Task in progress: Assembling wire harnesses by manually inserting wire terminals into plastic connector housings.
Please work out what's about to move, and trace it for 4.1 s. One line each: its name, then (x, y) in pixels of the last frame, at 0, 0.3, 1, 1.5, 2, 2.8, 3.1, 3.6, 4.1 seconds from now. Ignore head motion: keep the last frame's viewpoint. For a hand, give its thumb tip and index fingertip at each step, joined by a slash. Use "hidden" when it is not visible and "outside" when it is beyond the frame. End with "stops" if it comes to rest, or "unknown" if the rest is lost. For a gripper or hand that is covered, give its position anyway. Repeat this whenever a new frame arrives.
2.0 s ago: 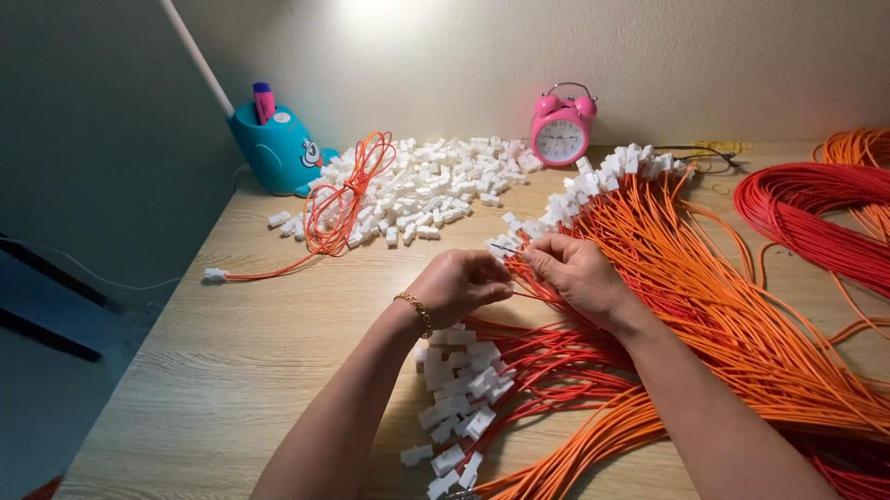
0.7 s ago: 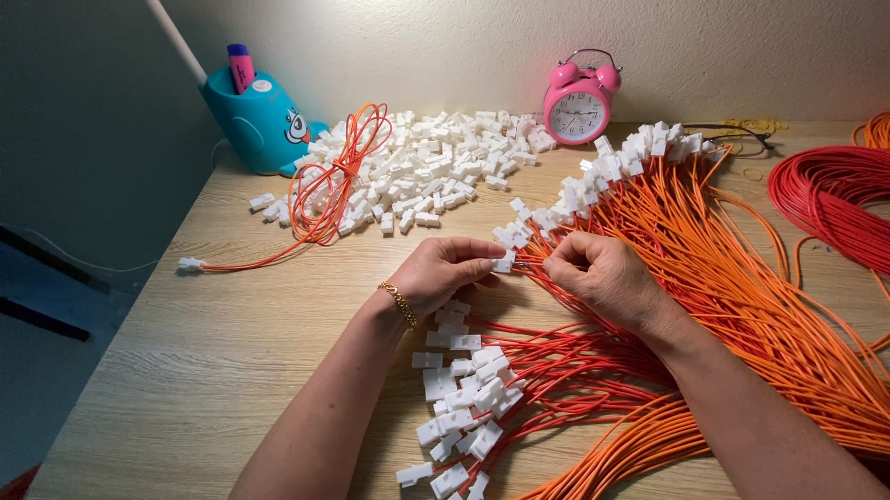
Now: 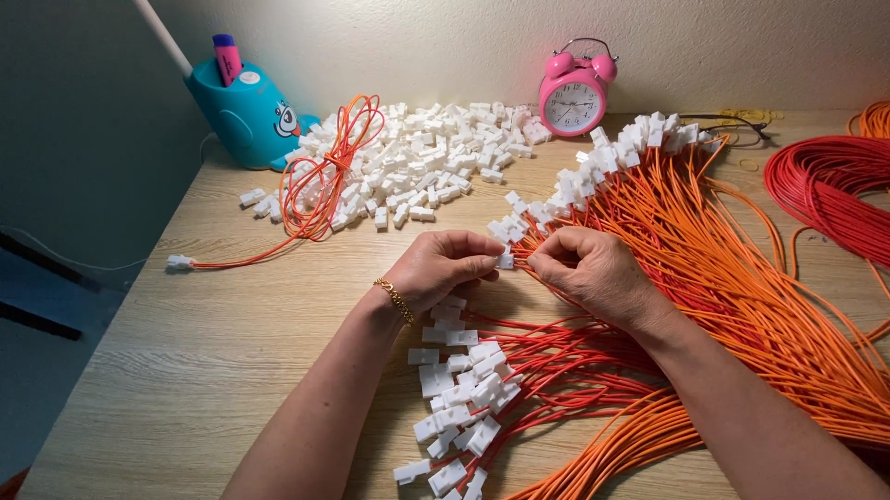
white connector on red wire: (505, 260) (507, 263) (493, 261) (490, 272) stops
single orange wire with metal terminal: (524, 261) (525, 267) (520, 272) (515, 287) (515, 287) hidden hidden hidden hidden
small bunch of orange wires with metal terminals: hidden hidden hidden outside (570, 328) (574, 227) (540, 256) (513, 297) (529, 264)
left hand: (496, 266)/(501, 248) (502, 269)/(505, 251) (496, 272)/(496, 251) (475, 273)/(480, 258) (454, 262)/(462, 241) (590, 462)/(571, 453) (593, 465)/(609, 437) (472, 331)/(468, 324) (471, 347)/(465, 325)
right hand: (537, 263)/(534, 266) (531, 259)/(528, 262) outside/(549, 467) outside (589, 354)/(585, 363) (559, 252)/(551, 252) (527, 279)/(526, 279) (541, 329)/(529, 319) (552, 290)/(546, 291)

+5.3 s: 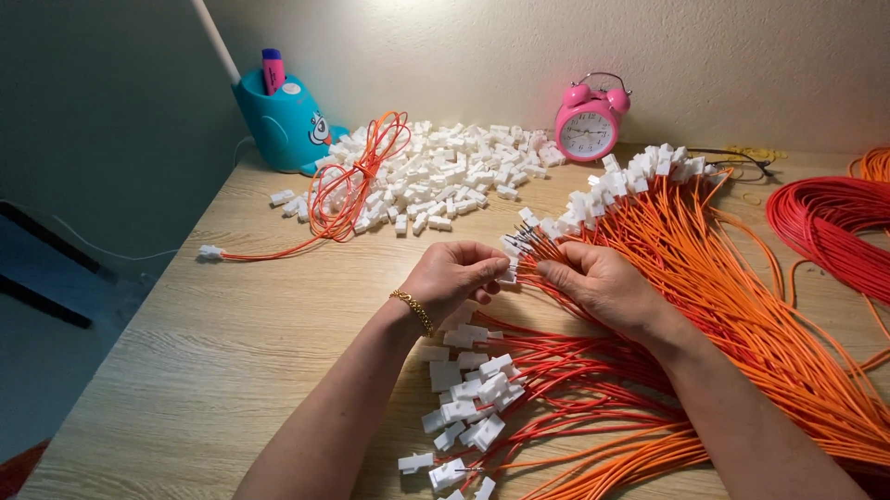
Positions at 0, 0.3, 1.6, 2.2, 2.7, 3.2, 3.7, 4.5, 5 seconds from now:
small bunch of orange wires with metal terminals: (547, 250) (557, 245) (570, 248) (571, 249) (565, 253) (569, 251) (574, 246) (568, 252) (569, 253)
white connector on red wire: (508, 272) (510, 267) (512, 264) (516, 265) (522, 270) stops
left hand: (510, 265)/(506, 262) (510, 262)/(509, 259) (498, 262)/(500, 241) (501, 265)/(503, 244) (509, 267)/(509, 245) (512, 268)/(508, 244) (508, 267)/(505, 244) (515, 269)/(512, 246) (514, 270)/(514, 246)
right hand: (535, 268)/(537, 281) (536, 265)/(538, 272) (553, 270)/(563, 287) (556, 275)/(567, 286) (551, 276)/(558, 289) (557, 274)/(561, 284) (556, 272)/(564, 282) (552, 276)/(558, 285) (550, 274)/(552, 281)

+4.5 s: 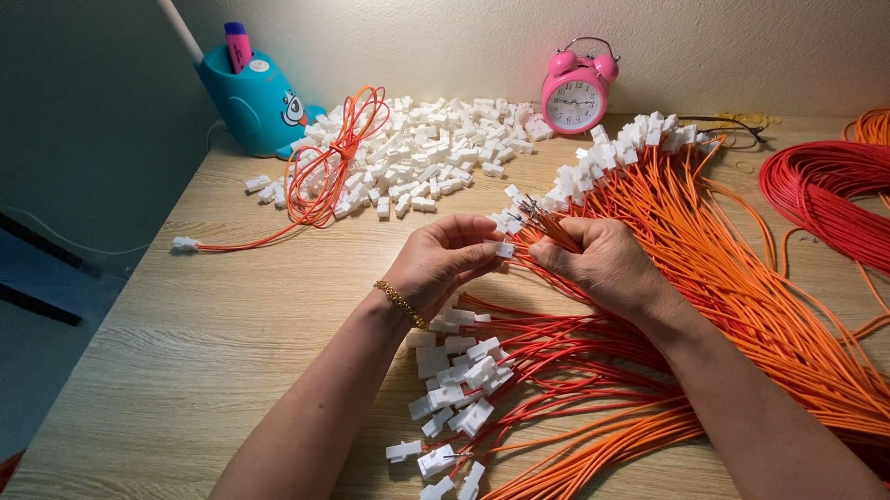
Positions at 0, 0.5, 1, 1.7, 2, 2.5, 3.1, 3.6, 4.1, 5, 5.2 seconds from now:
small bunch of orange wires with metal terminals: (555, 231) (556, 231) (549, 239) (540, 229) (537, 237) (510, 264) (524, 244) (531, 242) stops
white connector on red wire: (505, 250) (504, 251) (503, 253) (486, 258) (487, 261) (472, 271) (472, 271) hidden hidden hidden hidden
white connector on red wire: hidden hidden hidden hidden hidden (443, 299) (450, 296) (478, 253) (486, 254) (495, 255) (496, 254)
left hand: (500, 250)/(497, 226) (500, 251)/(499, 226) (499, 252)/(496, 227) (505, 236)/(496, 213) (502, 234)/(500, 227) (454, 288)/(452, 265) (452, 294)/(452, 281) (472, 246)/(475, 240) (478, 245)/(482, 242) (490, 247)/(490, 242) (491, 247)/(491, 244)
right hand: (539, 256)/(545, 265) (536, 254)/(539, 261) (530, 263)/(532, 264) (527, 246)/(531, 263) (513, 255)/(524, 270) (512, 290)/(511, 293) (520, 260)/(517, 264) (527, 263)/(533, 271) (528, 262)/(532, 268) (523, 260)/(536, 275) (521, 261)/(537, 274)

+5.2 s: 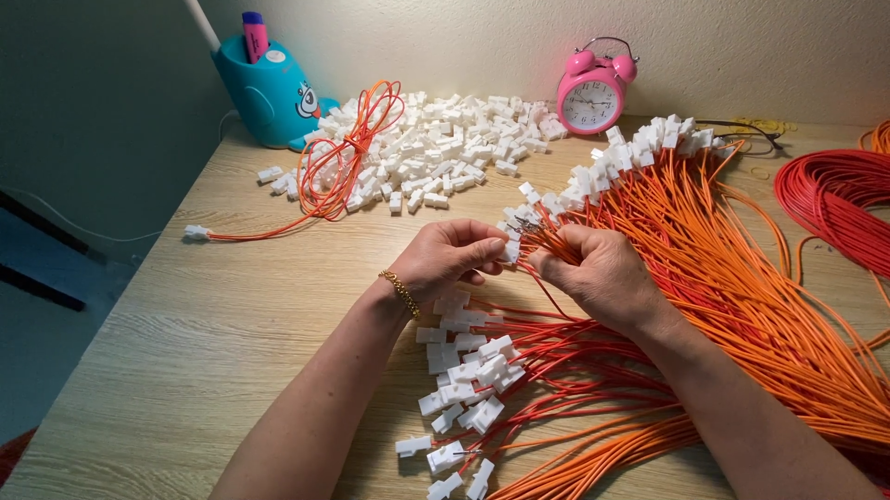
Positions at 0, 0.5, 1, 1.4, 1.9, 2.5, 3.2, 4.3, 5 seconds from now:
small bunch of orange wires with metal terminals: (552, 242) (551, 243) (555, 237) (553, 237) (554, 238) (548, 242) (543, 236) (522, 268) (554, 244)
white connector on red wire: (509, 251) (511, 251) (512, 249) (513, 249) (512, 248) (517, 254) (507, 252) (489, 268) hidden
white connector on red wire: hidden hidden hidden hidden hidden hidden hidden (460, 299) (490, 245)
left hand: (504, 244)/(503, 241) (504, 244)/(502, 237) (506, 242)/(503, 236) (506, 244)/(504, 235) (506, 240)/(503, 236) (513, 247)/(509, 241) (518, 233)/(514, 224) (458, 305)/(462, 288) (479, 241)/(485, 233)
right hand: (535, 259)/(551, 272) (538, 262)/(546, 272) (541, 255)/(551, 271) (540, 259)/(552, 272) (540, 257)/(556, 275) (538, 258)/(547, 275) (527, 255)/(532, 268) (519, 292)/(518, 297) (538, 256)/(544, 266)

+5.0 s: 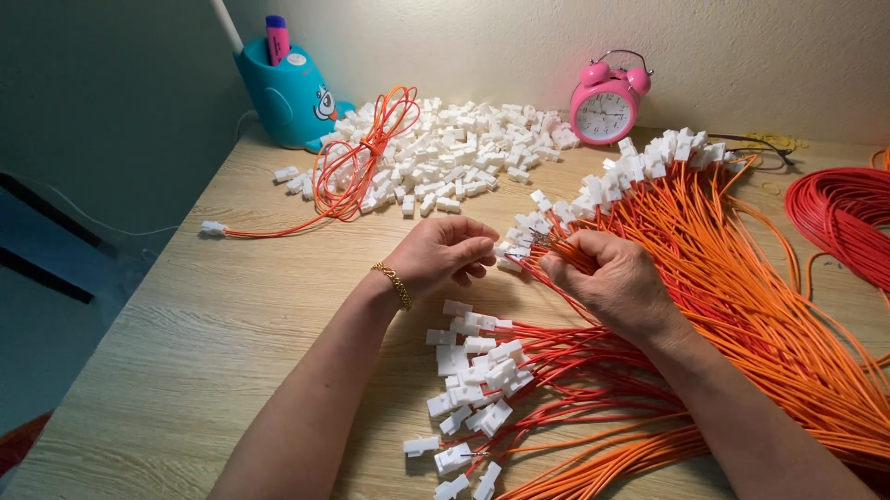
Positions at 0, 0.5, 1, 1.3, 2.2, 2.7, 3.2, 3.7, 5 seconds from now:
small bunch of orange wires with metal terminals: (565, 250) (570, 248) (567, 249) (567, 250) (564, 250) (582, 229) (555, 245) (564, 236) (546, 243)
white connector on red wire: (501, 250) (503, 251) (509, 251) (515, 253) (521, 258) (507, 252) hidden hidden hidden
left hand: (490, 245)/(495, 238) (496, 234)/(502, 244) (505, 231)/(507, 249) (515, 235)/(515, 250) (522, 242)/(523, 252) (506, 238)/(506, 239) (534, 245)/(532, 242) (527, 249)/(526, 250) (488, 323)/(492, 314)
right hand: (549, 262)/(555, 272) (552, 260)/(564, 271) (552, 260)/(565, 275) (553, 261)/(563, 275) (548, 265)/(556, 275) (562, 238)/(560, 246) (538, 261)/(539, 267) (546, 252)/(549, 268) (537, 264)/(537, 279)

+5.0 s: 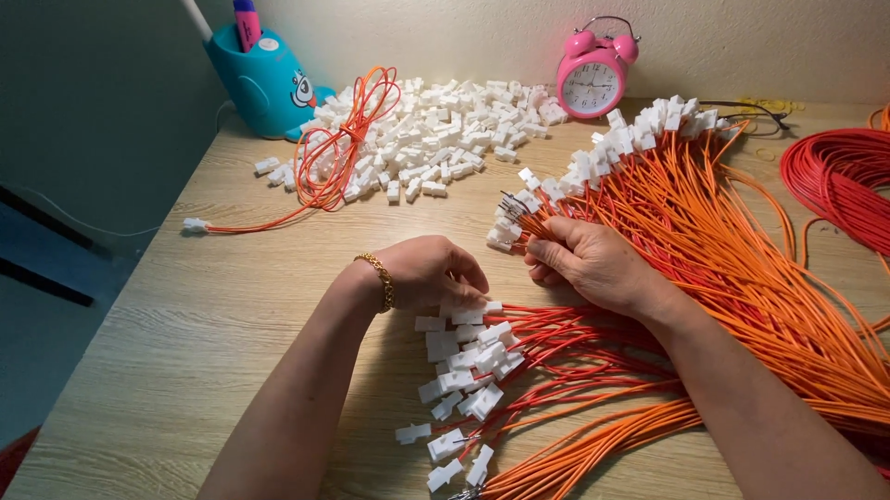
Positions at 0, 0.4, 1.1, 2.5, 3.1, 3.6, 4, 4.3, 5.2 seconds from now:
small bunch of orange wires with metal terminals: (534, 224) (531, 226) (548, 217) (554, 224) (547, 229) (544, 231) (552, 212) (517, 288) (540, 233)
white connector on red wire: (467, 315) (474, 315) (500, 250) (511, 249) (515, 249) (520, 251) (511, 243) (510, 249) (514, 243)
left hand: (477, 308)/(481, 299) (491, 319)/(489, 309) (498, 259)/(505, 236) (503, 238)/(509, 236) (507, 238)/(512, 238) (511, 240)/(517, 241) (507, 238)/(510, 232) (506, 241)/(509, 227) (505, 231)/(508, 232)
right hand: (525, 246)/(526, 260) (524, 247)/(528, 265) (538, 239)/(543, 256) (549, 254)/(550, 252) (542, 247)/(550, 254) (539, 251)/(548, 256) (545, 229)/(546, 238) (516, 316)/(524, 314) (537, 257)/(544, 266)

